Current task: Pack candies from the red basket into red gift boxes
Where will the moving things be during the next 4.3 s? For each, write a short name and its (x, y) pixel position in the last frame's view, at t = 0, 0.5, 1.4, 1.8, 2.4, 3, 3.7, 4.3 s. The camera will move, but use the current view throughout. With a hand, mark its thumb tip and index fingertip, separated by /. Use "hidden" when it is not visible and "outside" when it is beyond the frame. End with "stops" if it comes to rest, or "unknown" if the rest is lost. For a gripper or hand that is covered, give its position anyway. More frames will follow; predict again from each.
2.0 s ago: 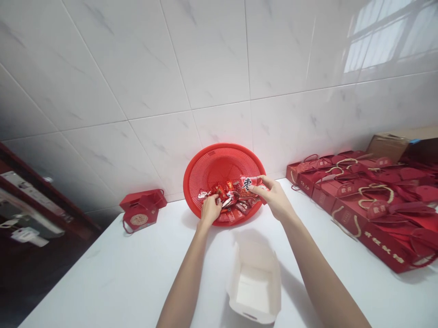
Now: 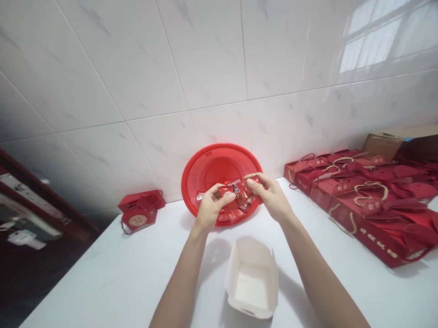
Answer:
red candy packet with black character: (234, 189) (234, 186) (237, 190) (207, 187) (226, 189) (260, 187) stops
left hand: (235, 194)/(232, 189) (230, 190)/(226, 181) (236, 190)/(235, 184) (215, 186)/(210, 187) (232, 189)/(232, 188) (207, 185)/(204, 183) (217, 204)/(220, 200) (223, 205)/(221, 192)
right hand: (246, 180)/(244, 181) (250, 176)/(248, 181) (245, 180)/(245, 186) (249, 179)/(250, 185) (241, 181)/(242, 189) (250, 188)/(252, 183) (254, 184)/(256, 176) (251, 185)/(254, 178)

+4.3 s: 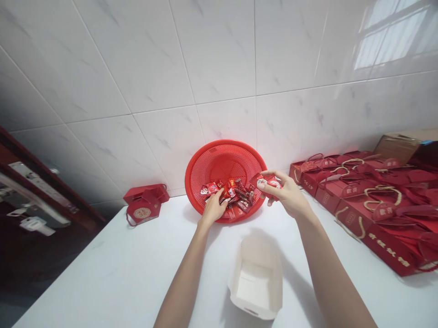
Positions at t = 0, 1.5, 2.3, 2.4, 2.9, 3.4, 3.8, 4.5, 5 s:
red gift box with white interior: (257, 279) (257, 279) (257, 279) (257, 285) (257, 257) (255, 251) stops
red candy packet with black character: (266, 184) (242, 217) (263, 256) stops
red candy packet with round white logo: hidden (261, 207) (262, 222) (261, 219) (253, 221) (252, 261) stops
small red and white candy with gold ends: hidden (238, 198) (248, 253) stops
left hand: (226, 202)/(224, 189) (241, 208)/(241, 210) (244, 251)/(241, 259) (243, 254)/(241, 262) (245, 229)/(245, 232) (225, 210)/(227, 210) (218, 204)/(222, 202) (221, 194)/(225, 195) (214, 181)/(213, 176)
right hand: (257, 183)/(260, 176) (247, 192)/(246, 193) (247, 228)/(250, 230) (249, 227)/(252, 227) (250, 227)/(245, 228) (254, 216)/(248, 214) (259, 208)/(253, 208) (259, 205)/(255, 206) (262, 203)/(257, 203)

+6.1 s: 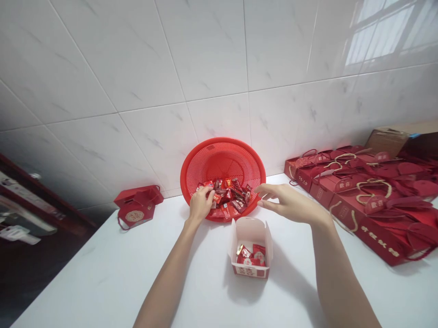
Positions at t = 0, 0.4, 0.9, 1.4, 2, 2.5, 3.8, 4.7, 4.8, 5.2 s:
red candy packet with gold lettering: hidden hidden hidden hidden hidden hidden hidden (227, 201) (233, 204) (242, 211)
left hand: (212, 191)/(215, 191) (214, 180)/(217, 175) (227, 200)/(231, 203) (226, 187)/(227, 188) (231, 180)/(237, 179) (252, 177)/(251, 172) (220, 215)/(226, 208) (221, 196)/(225, 197) (226, 199)/(231, 198) (235, 209)/(237, 199)
right hand: (259, 201)/(254, 201) (260, 198)/(255, 198) (261, 199)/(255, 198) (259, 200)/(254, 198) (263, 195)/(258, 194) (258, 190)/(261, 188) (253, 193)/(253, 198) (242, 207)/(241, 205) (239, 209)/(237, 206) (246, 214)/(238, 211)

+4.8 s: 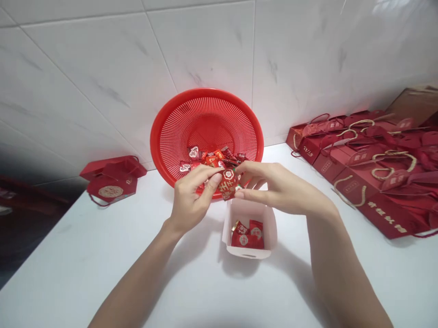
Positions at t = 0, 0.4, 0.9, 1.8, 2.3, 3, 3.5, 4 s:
red gift box with white interior: (248, 230) (248, 230) (248, 230) (250, 232) (256, 237) (259, 240) (317, 264) outside
red candy packet with gold lettering: (228, 183) (240, 192) (247, 223) hidden hidden hidden hidden hidden
left hand: (219, 176)/(225, 174) (231, 188)/(232, 176) (232, 207)/(230, 214) (251, 213)/(252, 196) (252, 242)/(247, 211) (250, 226)/(250, 218) (300, 290)/(306, 257) (328, 320)/(328, 301)
right hand: (237, 191)/(233, 185) (246, 196)/(234, 191) (253, 204)/(243, 202) (250, 212)/(244, 193) (252, 220)/(251, 207) (261, 231)/(258, 208) (306, 280)/(316, 243) outside

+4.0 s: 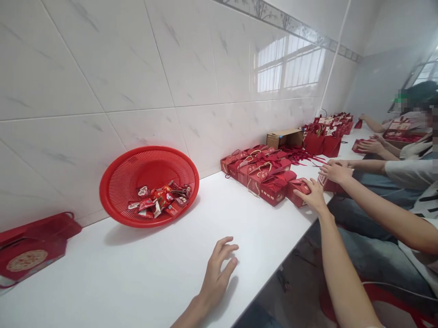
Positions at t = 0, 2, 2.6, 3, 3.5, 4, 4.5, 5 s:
red gift box with round emblem and cord handles: (29, 255) (37, 265) (156, 236) (190, 234) (186, 238) (178, 238) (183, 240) (185, 230)
left hand: (235, 256)/(240, 251) (26, 253)/(25, 254) (168, 236)/(168, 248) (197, 244)/(190, 250) (183, 224)/(184, 232) (162, 258)/(172, 226) (173, 260)/(178, 220) (160, 218)/(164, 209)

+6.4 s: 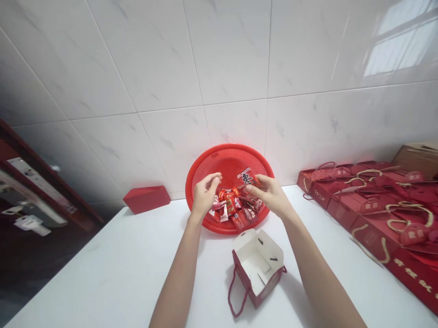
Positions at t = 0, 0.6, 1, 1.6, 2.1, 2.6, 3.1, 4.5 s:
red candy packet with black character: (246, 178) (265, 174) (266, 173) (268, 172) (267, 174) (263, 178) (265, 177) (278, 172)
red and white candy packet: hidden hidden hidden (246, 185) (245, 185) (250, 180) (256, 181) (266, 174)
left hand: (219, 180)/(223, 175) (224, 191)/(222, 186) (235, 191)/(240, 184) (235, 185)/(238, 185) (237, 183)/(237, 183) (243, 183)/(245, 176) (239, 188)/(243, 186) (224, 179)/(228, 174)
right hand: (244, 187)/(245, 185) (258, 180)/(259, 177) (260, 179)/(260, 177) (261, 177)/(261, 178) (261, 178)/(260, 179) (257, 183)/(254, 181) (259, 182)/(259, 179) (270, 175)/(269, 172)

